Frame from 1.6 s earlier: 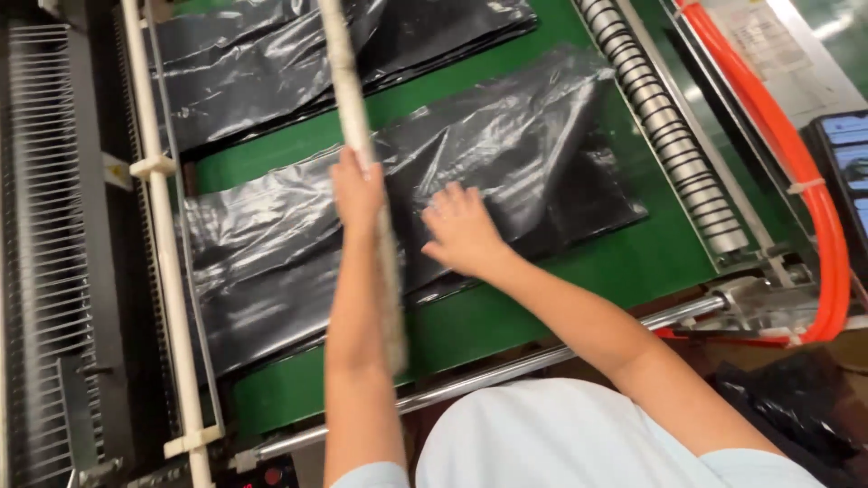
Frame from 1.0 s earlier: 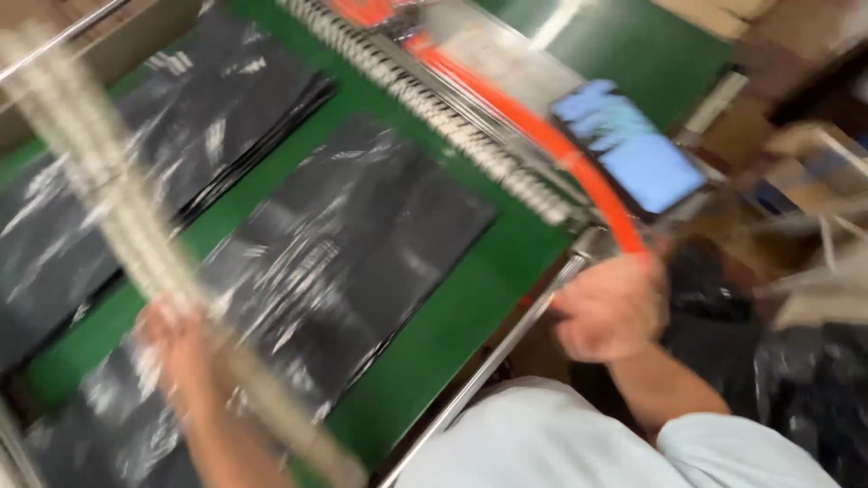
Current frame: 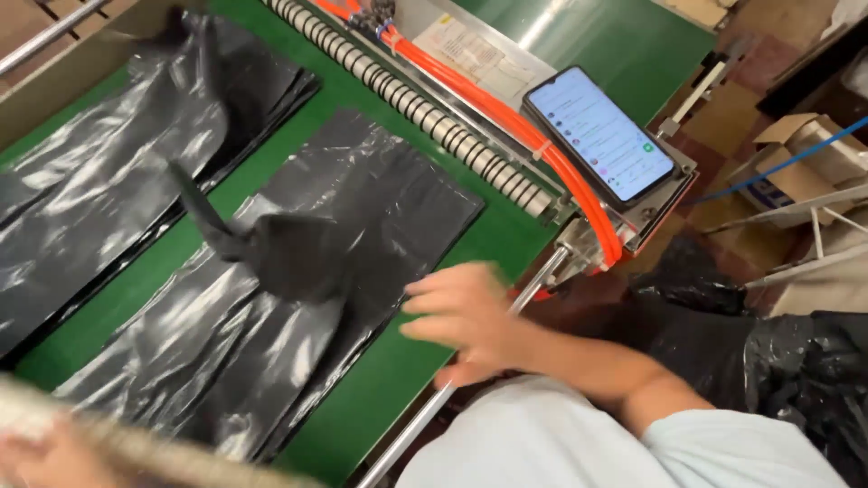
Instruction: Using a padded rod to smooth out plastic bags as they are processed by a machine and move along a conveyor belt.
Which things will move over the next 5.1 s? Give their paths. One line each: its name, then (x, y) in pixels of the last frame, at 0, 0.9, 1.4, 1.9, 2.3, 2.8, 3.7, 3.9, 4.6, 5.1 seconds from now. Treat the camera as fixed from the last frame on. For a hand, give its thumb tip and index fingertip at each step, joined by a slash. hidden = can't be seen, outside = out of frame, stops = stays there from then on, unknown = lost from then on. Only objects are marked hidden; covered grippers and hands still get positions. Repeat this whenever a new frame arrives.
long white padded rod: (68, 434) outside outside (258, 225) (186, 223) outside (284, 204) (264, 219) outside (80, 345)
left hand: (103, 390)/(70, 393) (76, 400)/(28, 399) outside (280, 249)/(253, 241) (225, 275)/(198, 265) outside (307, 244)/(282, 229) (283, 253)/(259, 238) outside (109, 370)/(72, 372)
right hand: (454, 380)/(426, 325) (326, 377)/(306, 340) outside/(247, 475) (356, 271)/(352, 238) (340, 303)/(332, 268) (269, 480)/(236, 458) (368, 269)/(368, 236) (349, 288)/(345, 253) outside (263, 440)/(238, 399)

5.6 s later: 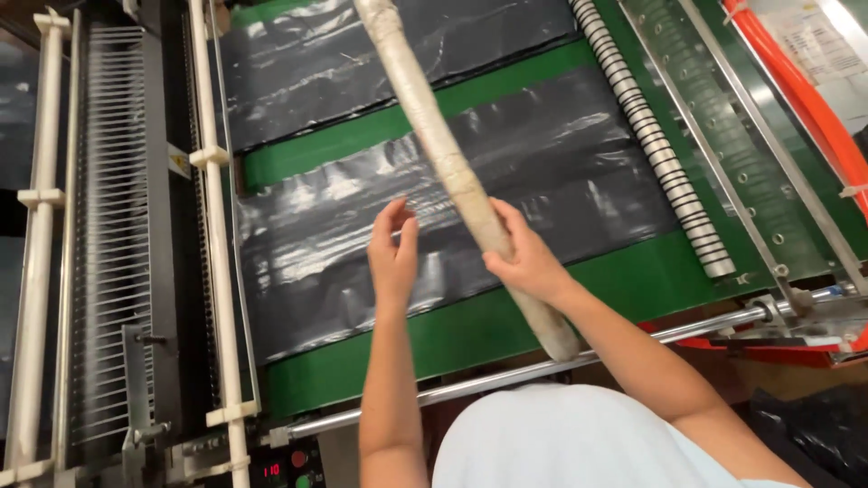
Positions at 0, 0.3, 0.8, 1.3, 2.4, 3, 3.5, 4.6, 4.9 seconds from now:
long white padded rod: (441, 149) (474, 135) (387, 168) (254, 204) (545, 127) (492, 123) (273, 201) (524, 133) (402, 142)
left hand: (411, 221)/(404, 201) (348, 251)/(348, 244) (324, 258)/(325, 252) (306, 255)/(305, 249) (478, 292)/(482, 278) (468, 291)/(471, 267) (297, 255)/(282, 230) (423, 258)/(407, 234) (352, 234)/(335, 216)
right hand: (485, 255)/(491, 198) (538, 269)/(540, 217) (444, 269)/(452, 218) (340, 271)/(321, 230) (551, 193)/(561, 157) (515, 203)/(522, 148) (374, 297)/(349, 247) (531, 202)/(538, 158) (441, 234)/(435, 184)

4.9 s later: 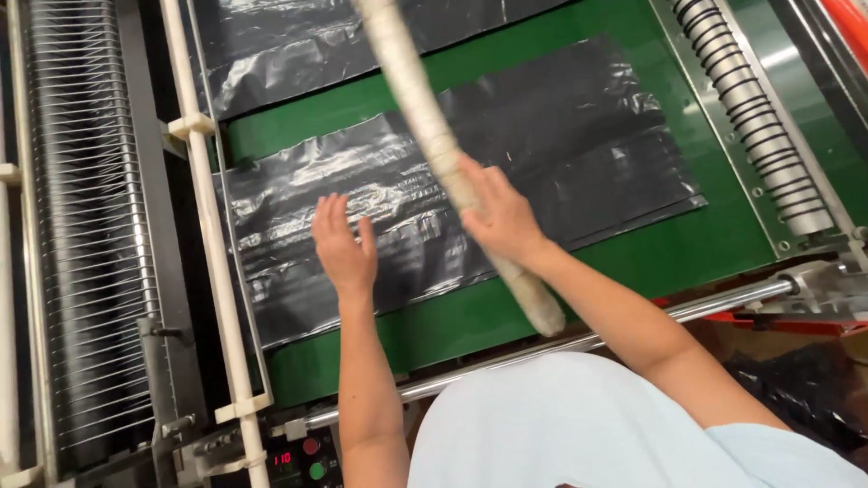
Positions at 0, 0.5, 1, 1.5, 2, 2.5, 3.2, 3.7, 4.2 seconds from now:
long white padded rod: (423, 115) (273, 188) (545, 114) (529, 113) (277, 199) (480, 112) (523, 107) (273, 190) (454, 117)
left hand: (364, 219)/(346, 199) (332, 230)/(303, 216) (429, 241)/(411, 212) (426, 236)/(409, 210) (331, 230)/(293, 219) (398, 231)/(380, 206) (419, 233)/(403, 205) (316, 236)/(286, 219) (387, 235)/(364, 209)
right hand: (465, 217)/(460, 163) (384, 279)/(359, 238) (551, 184)/(559, 138) (533, 191)/(542, 142) (389, 289)/(361, 248) (505, 200)/(509, 160) (531, 189)/(542, 140) (387, 287)/(362, 245) (489, 206)/(487, 169)

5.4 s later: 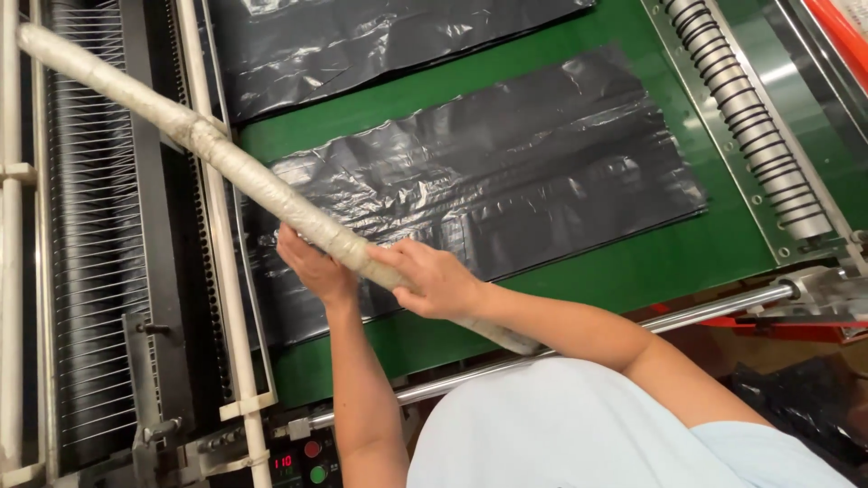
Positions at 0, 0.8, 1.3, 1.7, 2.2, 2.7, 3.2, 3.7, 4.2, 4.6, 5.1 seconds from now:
long white padded rod: (278, 197) (569, 109) (493, 113) (283, 195) (533, 119) (582, 108) (519, 91) (371, 144) (583, 107) (532, 103) (296, 160)
left hand: (337, 231)/(293, 218) (442, 253)/(424, 220) (414, 228)/(391, 202) (328, 232)/(304, 219) (416, 243)/(397, 217) (475, 284)/(475, 254) (477, 276)/(466, 274) (390, 232)/(373, 222) (484, 287)/(479, 247) (474, 277)/(474, 271) (325, 238)/(320, 232)
right hand: (396, 289)/(370, 252) (572, 180)/(582, 140) (509, 200)/(514, 152) (401, 287)/(374, 248) (550, 192)/(553, 151) (586, 169)/(601, 125) (533, 185)/(544, 126) (445, 231)/(444, 195) (580, 180)/(593, 136) (539, 180)/(548, 131) (411, 267)/(388, 224)

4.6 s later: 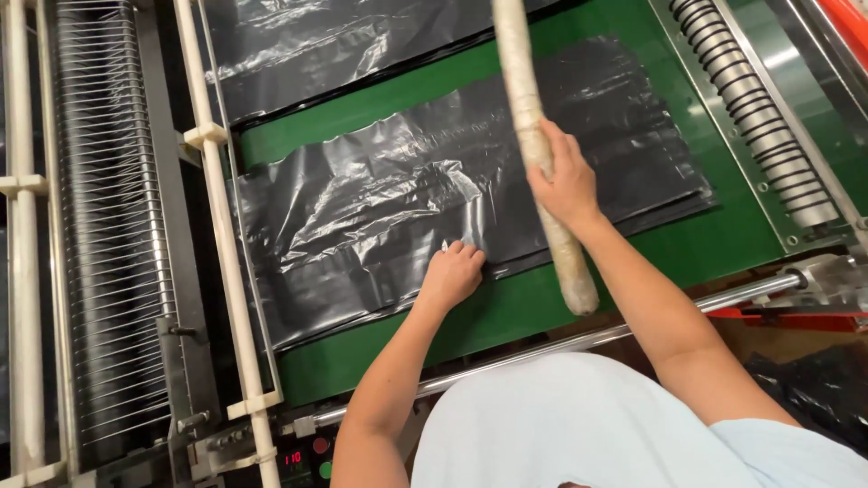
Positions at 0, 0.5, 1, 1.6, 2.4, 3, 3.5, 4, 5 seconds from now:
long white padded rod: (523, 95) (287, 161) (553, 98) (555, 104) (368, 147) (574, 109) (316, 168) (283, 185) (367, 173)
left hand: (475, 272)/(473, 266) (322, 237)/(317, 231) (445, 257)/(426, 221) (479, 265)/(479, 251) (360, 231)/(340, 211) (448, 249)/(428, 218) (336, 230)/(317, 216) (326, 240)/(330, 221) unknown
right hand: (533, 172)/(541, 123) (405, 263)/(380, 222) (551, 169)/(562, 124) (566, 174)/(572, 132) (439, 232)/(432, 197) (576, 174)/(586, 136) (420, 267)/(402, 230) (404, 284)/(381, 249) outside

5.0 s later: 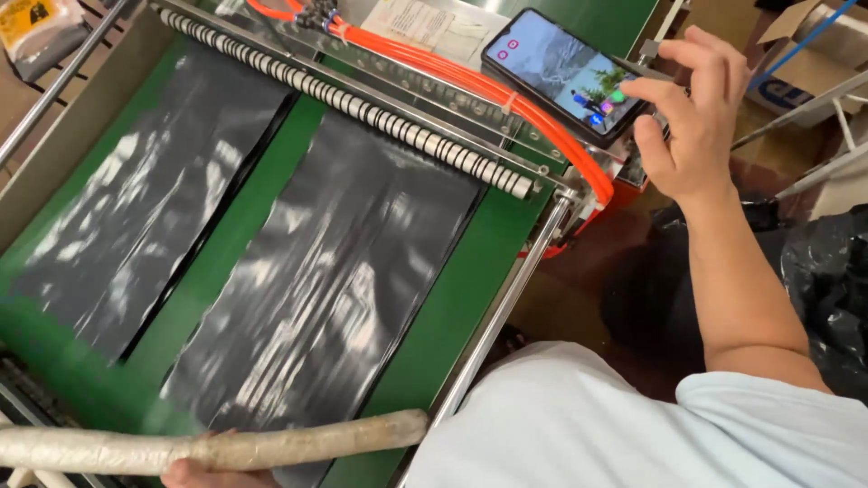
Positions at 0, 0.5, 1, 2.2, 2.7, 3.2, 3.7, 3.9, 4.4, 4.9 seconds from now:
long white padded rod: (159, 429) (192, 394) (147, 450) (289, 191) (224, 225) (161, 374) (162, 385) (239, 246) (322, 161) (183, 309)
right hand: (647, 111)/(627, 86) (368, 388)/(335, 335) (315, 459)/(265, 423) (375, 255)/(349, 221) (380, 288)/(333, 262) (324, 379)/(274, 370) (314, 396)/(266, 382) (355, 301)/(330, 283) (393, 223)/(370, 200) (350, 337)/(311, 327)

